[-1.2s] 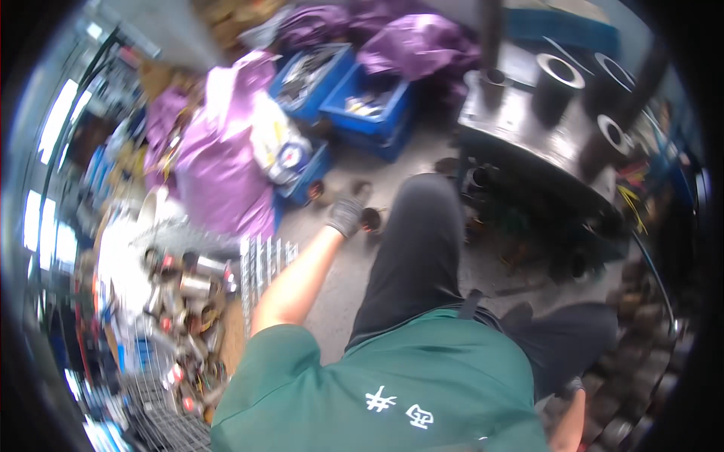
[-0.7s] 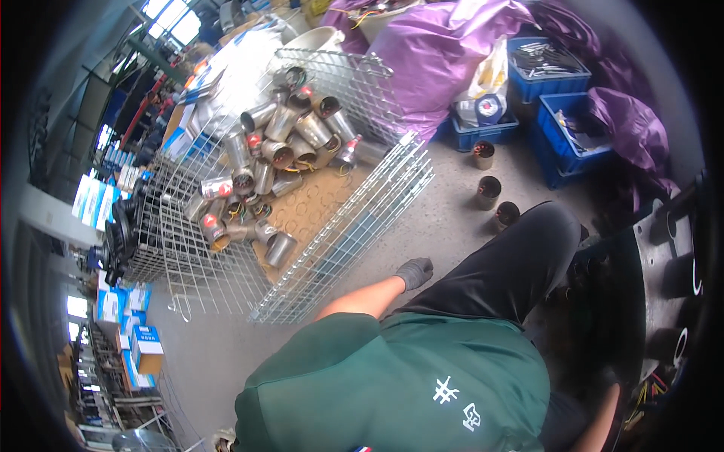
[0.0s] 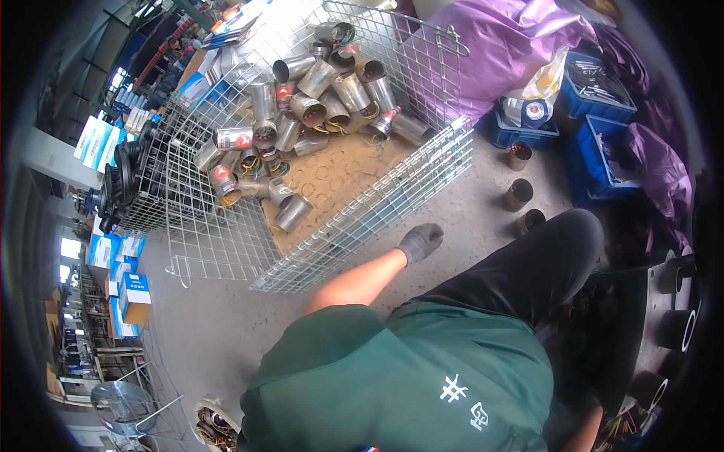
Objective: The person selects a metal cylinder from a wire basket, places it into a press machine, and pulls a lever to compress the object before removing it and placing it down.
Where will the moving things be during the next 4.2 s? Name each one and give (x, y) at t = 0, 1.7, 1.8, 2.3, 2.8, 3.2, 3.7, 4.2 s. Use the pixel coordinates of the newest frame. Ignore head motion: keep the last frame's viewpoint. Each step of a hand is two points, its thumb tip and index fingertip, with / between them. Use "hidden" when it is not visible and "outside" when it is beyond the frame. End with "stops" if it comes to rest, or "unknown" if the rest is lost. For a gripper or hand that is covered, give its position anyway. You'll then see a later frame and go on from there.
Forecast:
labeled steel motor cylinder: (293, 212) (325, 209) (327, 205) (367, 179) stops
steel motor cylinder: (279, 192) (279, 192) (279, 192) (279, 192) (279, 196) (277, 196) (294, 183) (339, 187)
left hand: (439, 238)/(438, 234) (329, 201)/(333, 195) (331, 199)/(335, 192) (347, 181)/(351, 175) (284, 199)/(283, 191) (284, 202)/(283, 200) (295, 195)/(290, 189) (335, 203)/(333, 199)
right hand: (585, 373)/(581, 373) (590, 376)/(576, 377) (591, 375)/(576, 377) (591, 381)/(576, 381) (589, 393)/(573, 393) (588, 401)/(570, 401) (592, 390)/(579, 391) (592, 392)/(592, 391)

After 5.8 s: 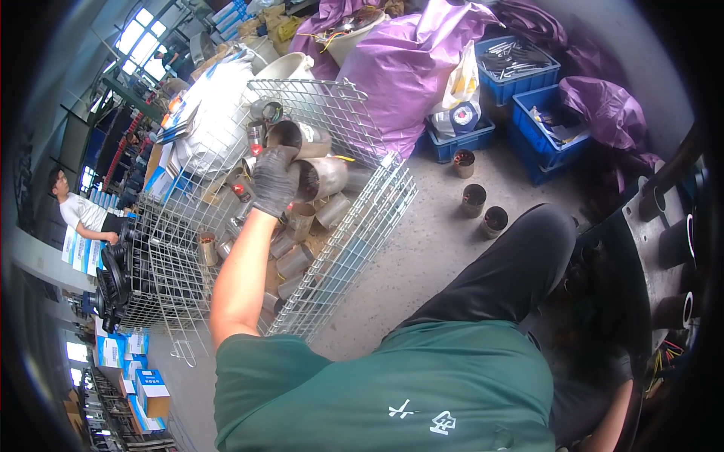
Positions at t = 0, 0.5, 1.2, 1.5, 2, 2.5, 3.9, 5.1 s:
labeled steel motor cylinder: (319, 179) (459, 251) (484, 248) (482, 249) (479, 245) (514, 181) hidden hidden
steel motor cylinder: (299, 140) (451, 216) (475, 223) stops
left hand: (298, 164)/(299, 153) (455, 233)/(452, 226) (472, 233)/(470, 224) (459, 264)/(462, 246) (476, 256)/(473, 251) (498, 170)/(506, 176) unknown
right hand: (606, 359)/(610, 347) (601, 382)/(603, 373) (595, 391)/(595, 386) (594, 390)/(594, 386) (595, 389)/(595, 386) (609, 364)/(614, 352) (600, 340)/(599, 335) (656, 324)/(670, 328)

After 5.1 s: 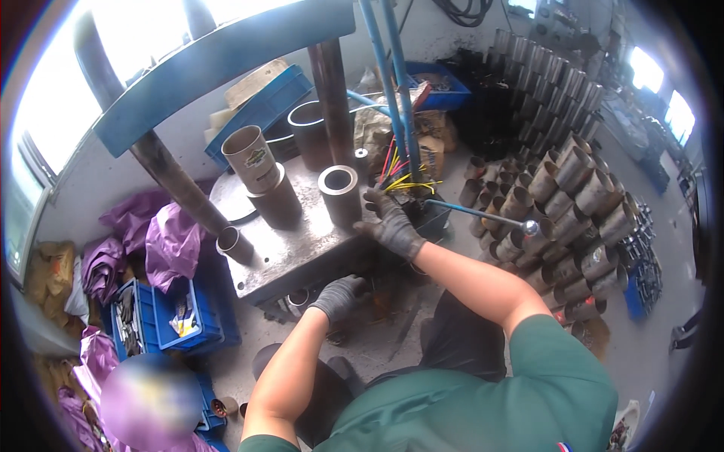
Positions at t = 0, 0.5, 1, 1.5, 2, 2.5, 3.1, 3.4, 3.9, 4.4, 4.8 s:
thick steel pressing sleeve: (340, 195) (353, 200) (312, 163) (248, 108) (242, 110) (237, 121) stops
small thin steel tube: (235, 245) (235, 245) (235, 245) (235, 245) (235, 245) (235, 245) (237, 246) (236, 248) (195, 129) (207, 90) (207, 75)
blue press lever with ball knob: (481, 215) (481, 215) (481, 215) (481, 215) (481, 215) (481, 215) (460, 206) (456, 174) (450, 163) (452, 164) (456, 180)
left hand: (366, 297)/(361, 289) (368, 293)/(367, 285) (372, 291)/(368, 283) (366, 286)/(360, 279) (368, 286)/(362, 278) (269, 227)/(243, 221) (250, 243)/(225, 245) (229, 246)/(218, 239) (236, 135)/(200, 114) (226, 91)/(221, 85) (231, 76)/(213, 81)
right hand: (352, 229)/(360, 195) (354, 197)/(357, 180) (310, 179)/(332, 134) (233, 110)/(252, 82) (229, 121)/(240, 102) (372, 188)/(378, 176) (490, 203)/(491, 195) (447, 122)/(463, 110) (442, 95)/(444, 91) (433, 105)/(445, 96) (457, 135)/(461, 122)

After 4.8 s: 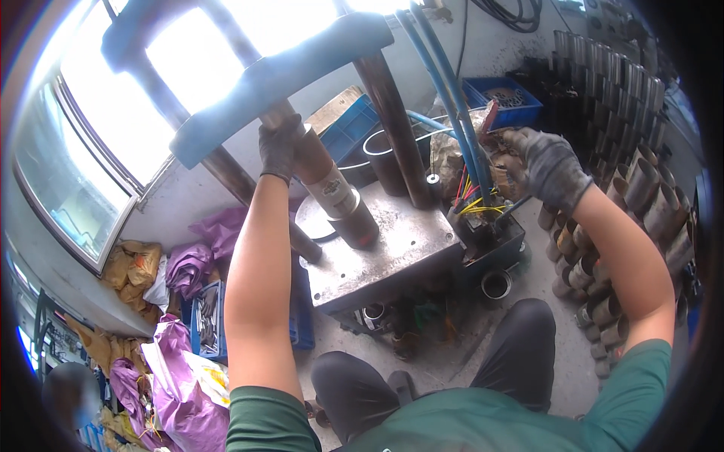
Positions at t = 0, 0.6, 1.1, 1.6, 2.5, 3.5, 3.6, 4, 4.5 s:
small thin steel tube: (278, 116) (281, 120) (289, 133) (289, 133) (285, 145) (305, 155) stops
blue press lever with ball knob: (516, 206) (527, 259) (528, 257) (529, 257) (532, 259) (531, 259) (529, 258) (527, 250) (507, 190)
left hand: (300, 116)/(285, 119) (304, 121)/(279, 133) (314, 139)/(290, 144) (314, 138)/(288, 145) (297, 150)/(277, 147) (322, 159)/(303, 153) (334, 158)/(308, 154) (332, 161)/(302, 162) (329, 162)/(299, 158)
right hand: (509, 161)/(514, 146) (543, 319)/(554, 316) (540, 315)/(556, 314) (541, 314)/(556, 313) (534, 315)/(548, 316) (540, 317)/(555, 314) (542, 316)/(558, 314) (544, 300)/(555, 295) (484, 111)/(493, 105)

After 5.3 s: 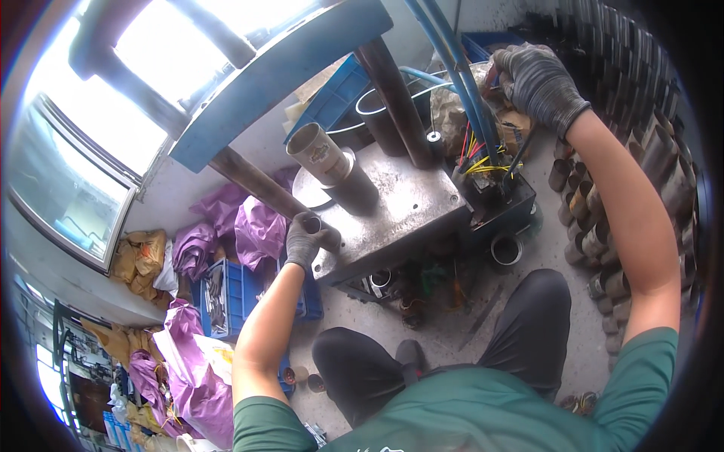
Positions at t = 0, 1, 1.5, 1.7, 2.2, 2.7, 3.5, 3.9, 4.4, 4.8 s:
labeled steel motor cylinder: (318, 154) (318, 153) (283, 152) (312, 228) (346, 254) (344, 254) (393, 254) (447, 251) (577, 283) (578, 369)
blue press lever with ball knob: (521, 150) (534, 186) (532, 187) (512, 197) (554, 207) stops
left hand: (329, 230)/(312, 214) (334, 142)/(309, 136) (310, 138)/(291, 121) (299, 218)/(319, 191) (319, 257)/(358, 233) (345, 248)/(362, 225) (425, 269)/(378, 234) (440, 275)/(426, 239) (431, 281)/(435, 255) (430, 291)/(436, 270)
right hand: (501, 70)/(503, 64) (550, 177)/(555, 144) (552, 190)/(554, 165) (522, 238)/(520, 205) (413, 278)/(408, 263) (425, 240)/(419, 238) (428, 233)/(417, 231) (465, 242)/(454, 229) (579, 286)/(578, 288) (578, 369)/(573, 371)

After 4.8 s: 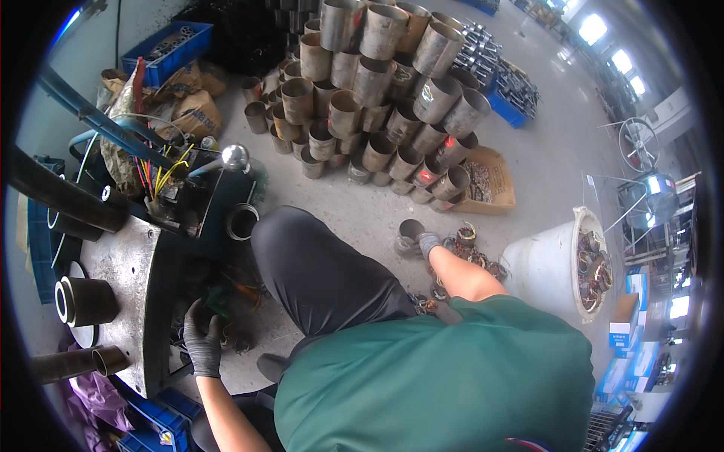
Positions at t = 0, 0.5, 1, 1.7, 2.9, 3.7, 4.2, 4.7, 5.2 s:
labeled steel motor cylinder: (409, 237) (396, 224) (416, 215) (395, 217) hidden hidden hidden hidden hidden
thick steel pressing sleeve: (65, 301) (65, 301) (65, 301) (65, 301) (65, 301) (65, 301) (63, 298) (95, 273) hidden
wide dark steel die cylinder: (90, 302) (90, 302) (90, 302) (90, 302) (90, 302) (90, 302) (94, 304) (102, 288) (136, 259)
left hand: (215, 321)/(200, 301) (219, 330)/(208, 315) (220, 335)/(213, 323) (223, 340)/(216, 327) (210, 329)/(199, 314) (112, 334)/(111, 332) (109, 326)/(108, 325) (109, 325)/(108, 325) (120, 302)/(105, 299)
right hand: (410, 238)/(407, 243) (406, 227)/(403, 227) (407, 219)/(405, 219) (401, 217)/(398, 216) (317, 192)/(323, 185) (85, 318)/(66, 314) (83, 321)/(62, 309) (120, 298)/(85, 285) (139, 263)/(114, 230)

